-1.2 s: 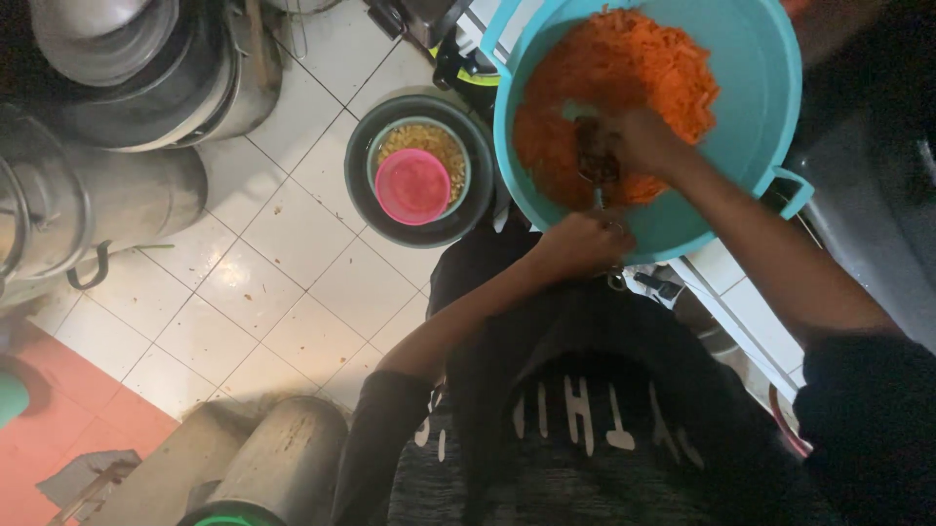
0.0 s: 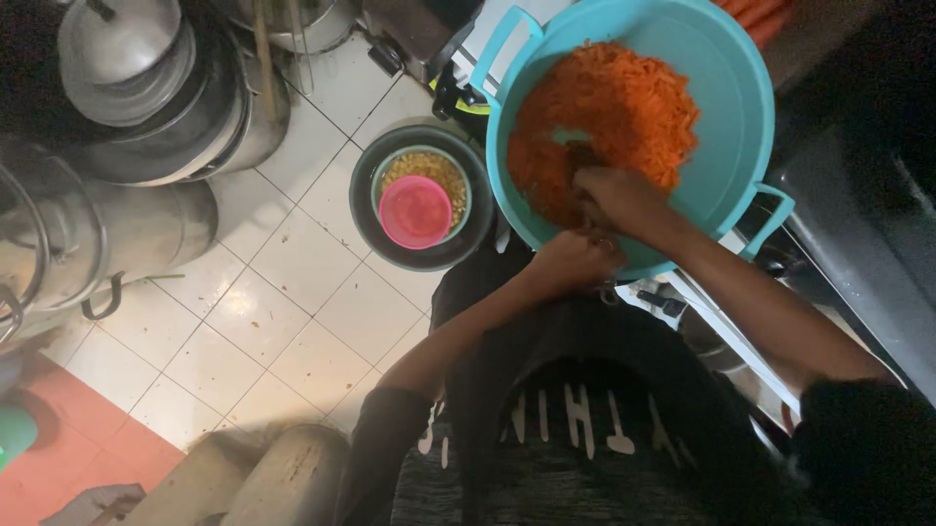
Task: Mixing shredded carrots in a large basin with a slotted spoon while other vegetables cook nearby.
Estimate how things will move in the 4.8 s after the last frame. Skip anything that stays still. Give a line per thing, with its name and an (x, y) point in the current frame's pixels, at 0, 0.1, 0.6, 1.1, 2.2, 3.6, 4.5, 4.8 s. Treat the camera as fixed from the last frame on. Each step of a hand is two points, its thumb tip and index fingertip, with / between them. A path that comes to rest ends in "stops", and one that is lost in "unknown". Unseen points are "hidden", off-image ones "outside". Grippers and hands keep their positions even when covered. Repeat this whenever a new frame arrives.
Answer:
right hand: (586, 201)/(584, 191) (581, 204)/(577, 185) (606, 183)/(597, 175) (601, 170)/(594, 170) (589, 151)/(581, 145) (600, 163)/(594, 164) (596, 147)/(605, 147) (613, 148)/(607, 146)

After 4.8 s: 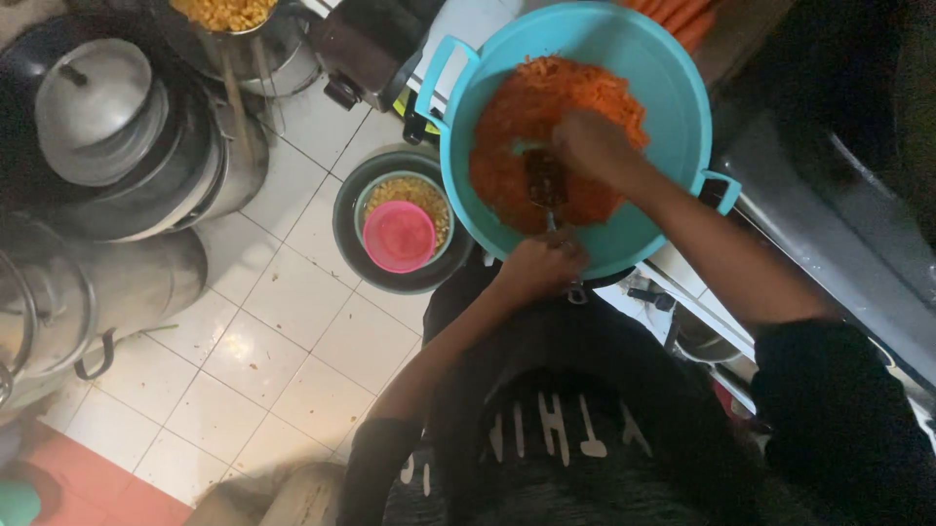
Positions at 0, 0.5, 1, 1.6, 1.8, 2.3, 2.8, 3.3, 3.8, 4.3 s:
whole peeled carrot: hidden hidden (683, 33) (637, 180) (608, 203) (581, 169) (571, 181) (573, 192) (550, 152) (563, 193)
right hand: (569, 151)/(564, 151) (689, 15)/(686, 16) (705, 4)/(702, 11) (658, 202)/(665, 176) (639, 218)/(635, 210) (582, 173)/(598, 162) (579, 188)/(594, 185) (581, 199)/(592, 192) (562, 167)/(578, 167) (572, 193)/(588, 191)

